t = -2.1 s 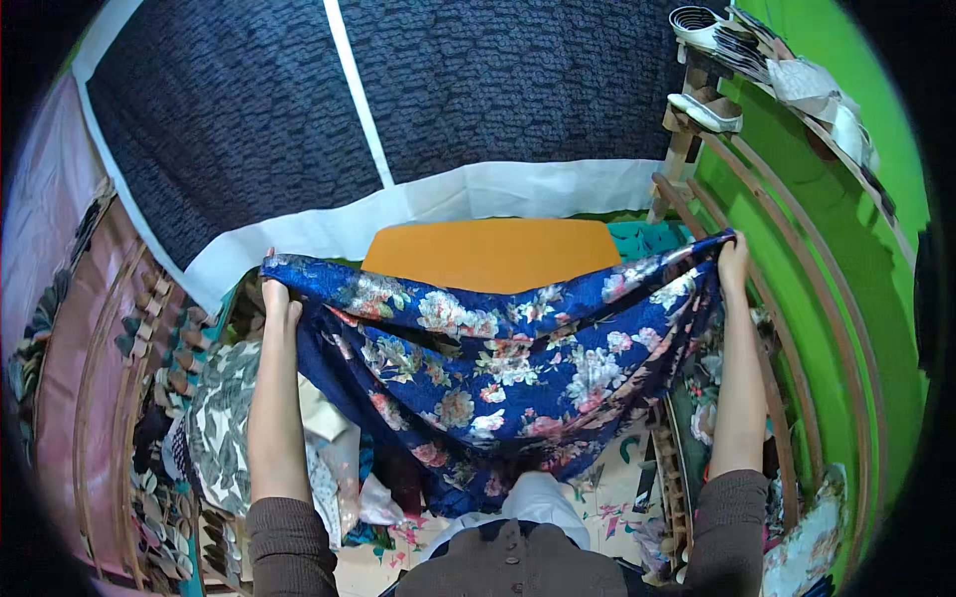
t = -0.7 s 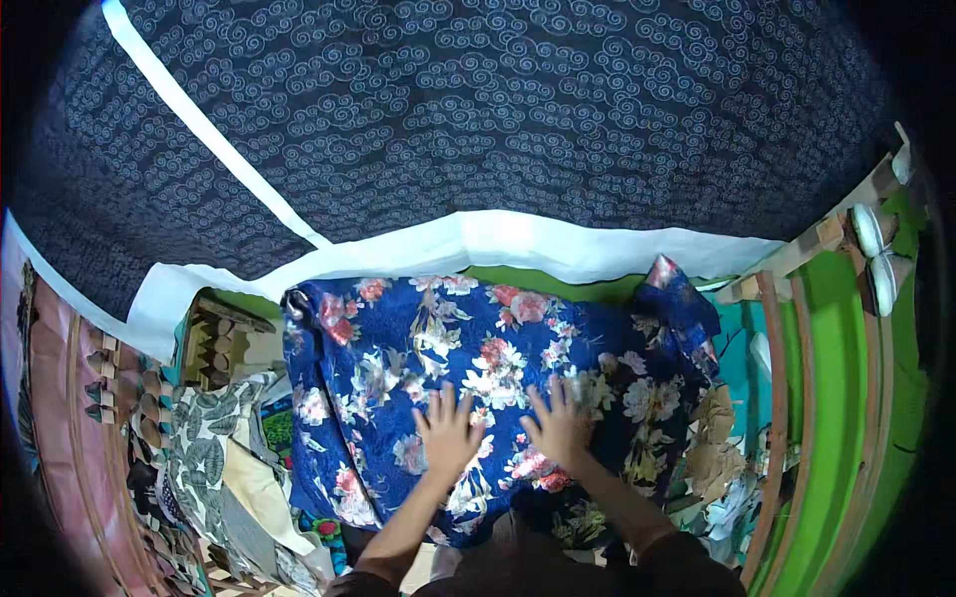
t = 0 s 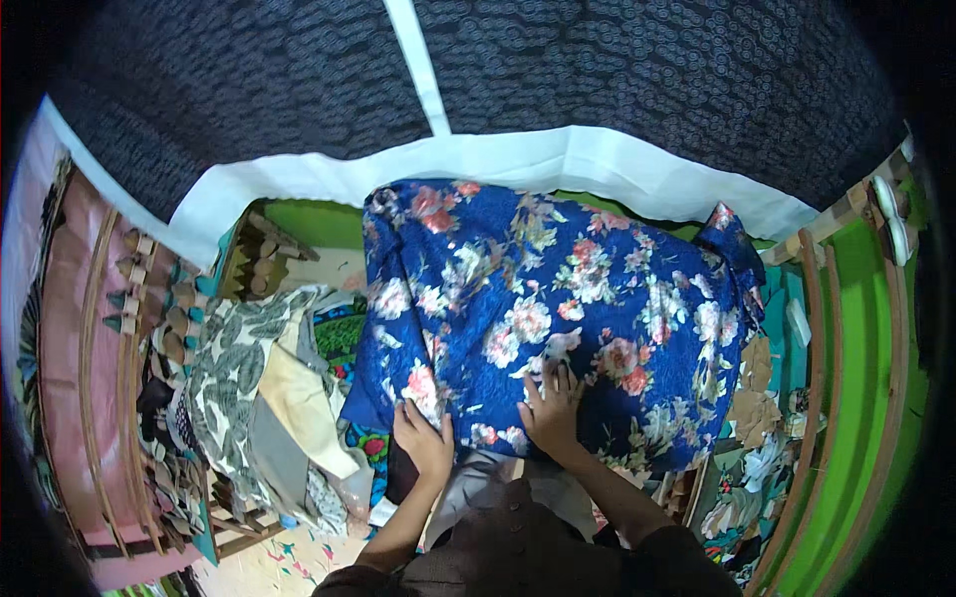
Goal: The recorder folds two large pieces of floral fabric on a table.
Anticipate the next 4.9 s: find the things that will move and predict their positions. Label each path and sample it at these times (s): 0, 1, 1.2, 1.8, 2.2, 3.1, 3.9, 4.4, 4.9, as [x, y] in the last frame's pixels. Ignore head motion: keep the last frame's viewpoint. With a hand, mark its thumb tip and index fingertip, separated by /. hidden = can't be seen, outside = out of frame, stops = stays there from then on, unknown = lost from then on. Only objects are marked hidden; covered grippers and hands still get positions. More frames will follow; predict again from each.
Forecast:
blue floral satin fabric: [550, 321] [530, 336] [541, 335] [558, 333] [548, 323] [570, 342] [564, 377] [549, 441] [530, 545]
left hand: [445, 417]/[405, 402] [327, 406]/[320, 398] [321, 376]/[307, 358] [503, 432]/[519, 401] [559, 426]/[580, 400] [576, 443]/[580, 435] [449, 413]/[452, 406] [436, 500]/[441, 491] [436, 565]/[442, 559]
right hand: [522, 405]/[529, 374] [520, 373]/[526, 344] [522, 376]/[540, 348] [643, 423]/[662, 409] [653, 421]/[658, 409] [635, 442]/[669, 416] [643, 483]/[656, 467] [657, 503]/[664, 492] [645, 550]/[654, 546]

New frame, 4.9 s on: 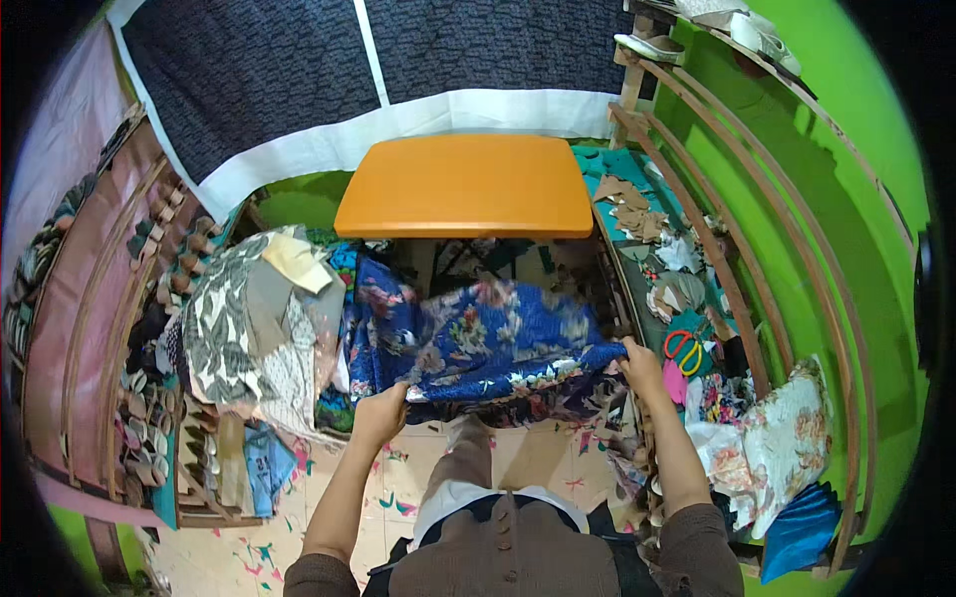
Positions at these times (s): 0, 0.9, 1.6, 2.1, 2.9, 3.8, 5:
blue floral satin fabric: [485, 346] [445, 432] [457, 444] [436, 448] [427, 433] [460, 397] [443, 261]
left hand: [400, 402]/[403, 384] [247, 352]/[248, 332] [448, 426]/[445, 382] [397, 423]/[403, 419] [363, 412]/[371, 405] [340, 338]/[324, 315] [345, 171]/[313, 166]
right hand: [619, 357]/[624, 346] [622, 365]/[615, 349] [466, 394]/[470, 385] [482, 365]/[497, 348] [530, 393]/[531, 384] [676, 312]/[676, 297] [586, 240]/[584, 227]

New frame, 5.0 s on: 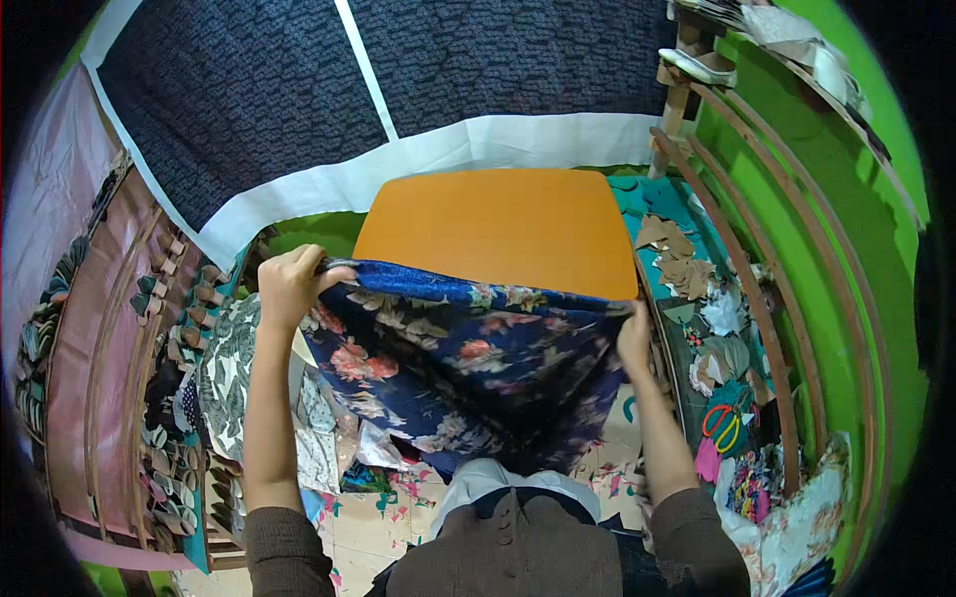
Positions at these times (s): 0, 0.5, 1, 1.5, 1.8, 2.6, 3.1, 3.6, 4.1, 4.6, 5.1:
blue floral satin fabric: [475, 366] [475, 211] [480, 199] [490, 237] [492, 263] [490, 262] [506, 277] [488, 278] [502, 294] stops
left hand: [353, 271]/[313, 267] [348, 173]/[325, 170] [380, 151]/[364, 150] [403, 190]/[391, 176] [470, 285]/[459, 260] [429, 338]/[422, 320] [457, 361]/[446, 362] [376, 360]/[375, 376] [376, 385]/[364, 378] [391, 400]/[363, 384] [465, 445]/[445, 424]
right hand: [632, 315]/[630, 298] [641, 93]/[636, 79] [618, 103]/[615, 93] [584, 153]/[585, 144] [500, 271]/[505, 248] [517, 306]/[519, 283] [552, 360]/[563, 359] [595, 350]/[600, 359] [624, 368]/[632, 383] [604, 371]/[607, 372] [586, 425]/[587, 428]

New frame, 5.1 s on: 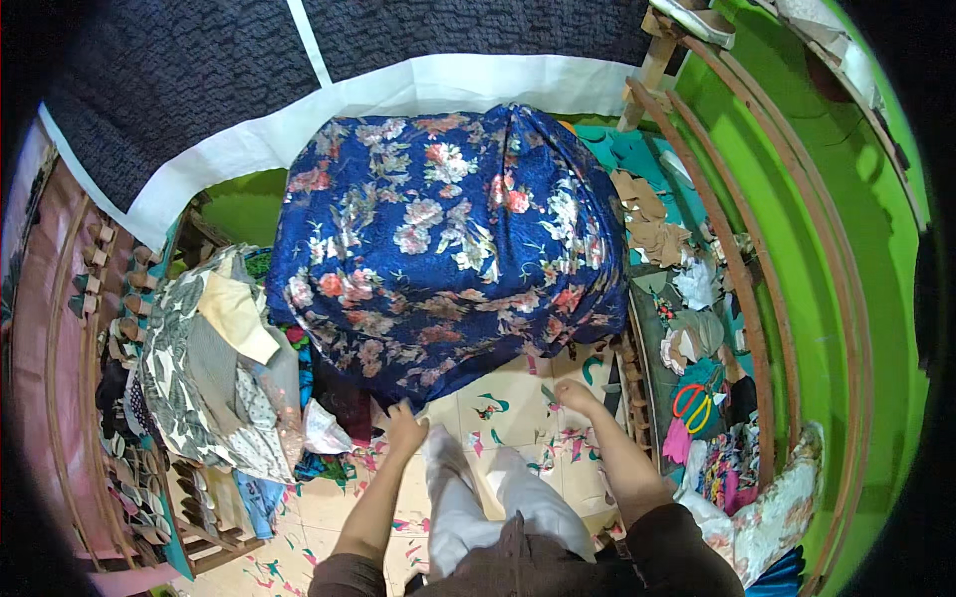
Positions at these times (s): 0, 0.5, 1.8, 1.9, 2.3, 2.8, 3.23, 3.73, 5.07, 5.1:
blue floral satin fabric: [453, 251] [449, 250] [456, 278] [465, 278] [465, 293] [464, 307] [471, 311] [484, 393] [479, 423] [476, 426]
left hand: [425, 420]/[403, 397] [476, 397]/[464, 384] [455, 445]/[453, 433] [452, 444]/[451, 435] [536, 457]/[527, 451] [453, 468]/[456, 452] [487, 465]/[480, 449] [523, 537]/[521, 521] [476, 555]/[475, 537] [485, 563]/[484, 544]
right hand: [554, 394]/[555, 396] [519, 385]/[515, 381] [636, 351]/[622, 343] [682, 326]/[666, 322] [545, 409]/[533, 413] [658, 434]/[621, 417] [593, 427]/[595, 432] [565, 531]/[550, 521] [640, 518]/[647, 494] [643, 518]/[655, 491]

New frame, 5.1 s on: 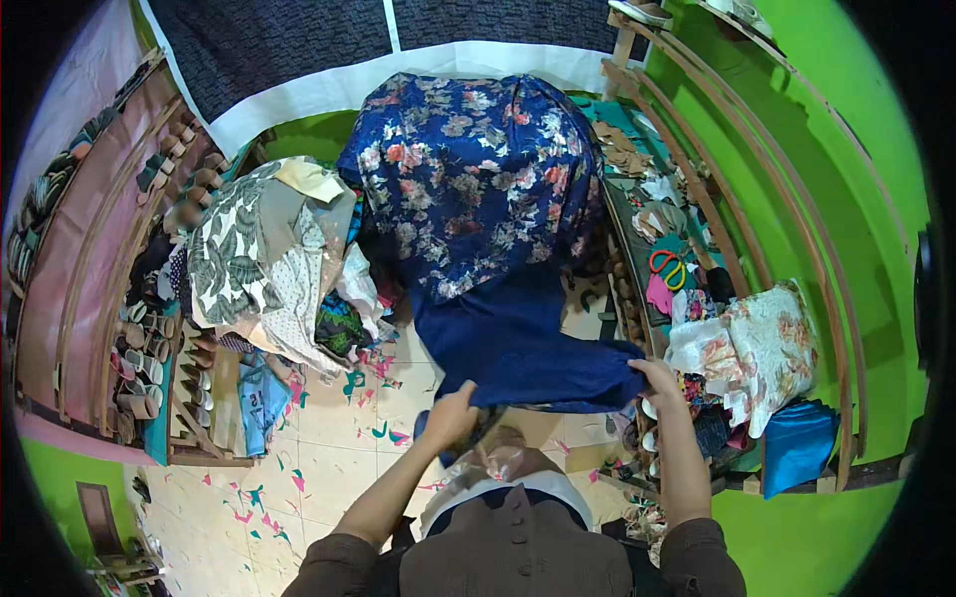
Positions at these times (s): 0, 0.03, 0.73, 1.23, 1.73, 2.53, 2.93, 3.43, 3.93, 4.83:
blue floral satin fabric: [478, 246] [476, 246] [474, 241] [488, 214] [472, 165] [460, 126] [456, 102] [459, 126] [451, 133] [430, 135]
left hand: [469, 406]/[469, 388] [479, 414]/[478, 395] [473, 395]/[473, 373] [368, 257]/[369, 240] [371, 236]/[356, 197] [356, 97]/[358, 86] [358, 68]/[355, 55] [409, 120]/[393, 102] [393, 209]/[376, 203] [271, 175]/[274, 178]
right hand: [629, 358]/[633, 347] [632, 358]/[640, 344] [587, 339]/[578, 319] [643, 220]/[634, 194] [620, 158]/[610, 147] [556, 85]/[554, 75] [543, 63]/[543, 53] [513, 115]/[524, 95] [443, 169]/[441, 160] [405, 202]/[406, 200]

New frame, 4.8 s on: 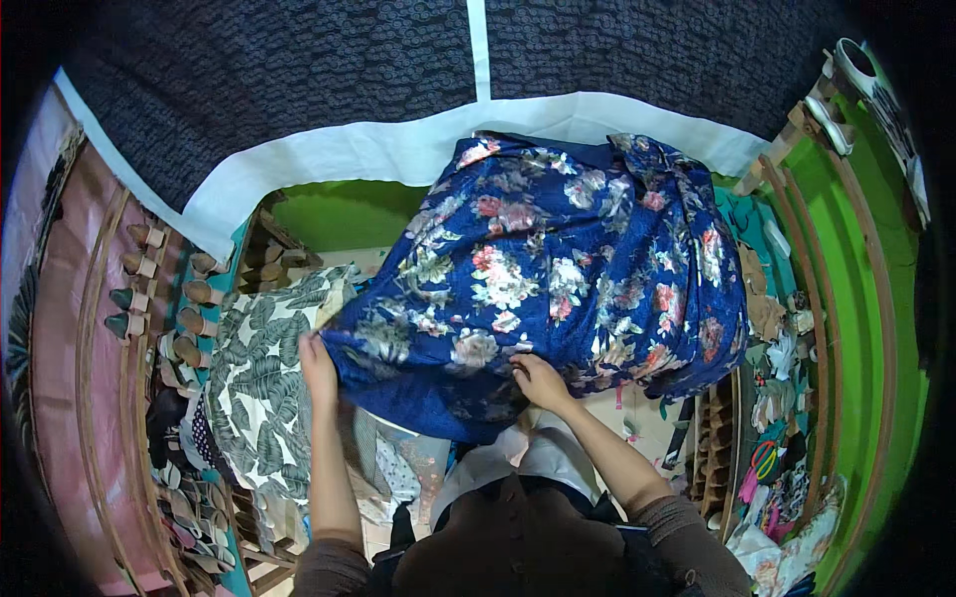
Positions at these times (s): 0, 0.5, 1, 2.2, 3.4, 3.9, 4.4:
blue floral satin fabric: [553, 276] [571, 272] [591, 260] [585, 270] [599, 274] [598, 275] [580, 262]
left hand: [318, 336]/[321, 330] [510, 394]/[514, 362] [562, 370]/[569, 340] [613, 371]/[607, 338] [594, 362]/[604, 337] [625, 371]/[627, 344] [521, 261]/[518, 243]
right hand: [516, 372]/[514, 361] [563, 375]/[569, 369] [602, 361]/[601, 355] [646, 355]/[656, 341] [679, 352]/[692, 330] [675, 345]/[679, 324] [634, 258]/[632, 243]

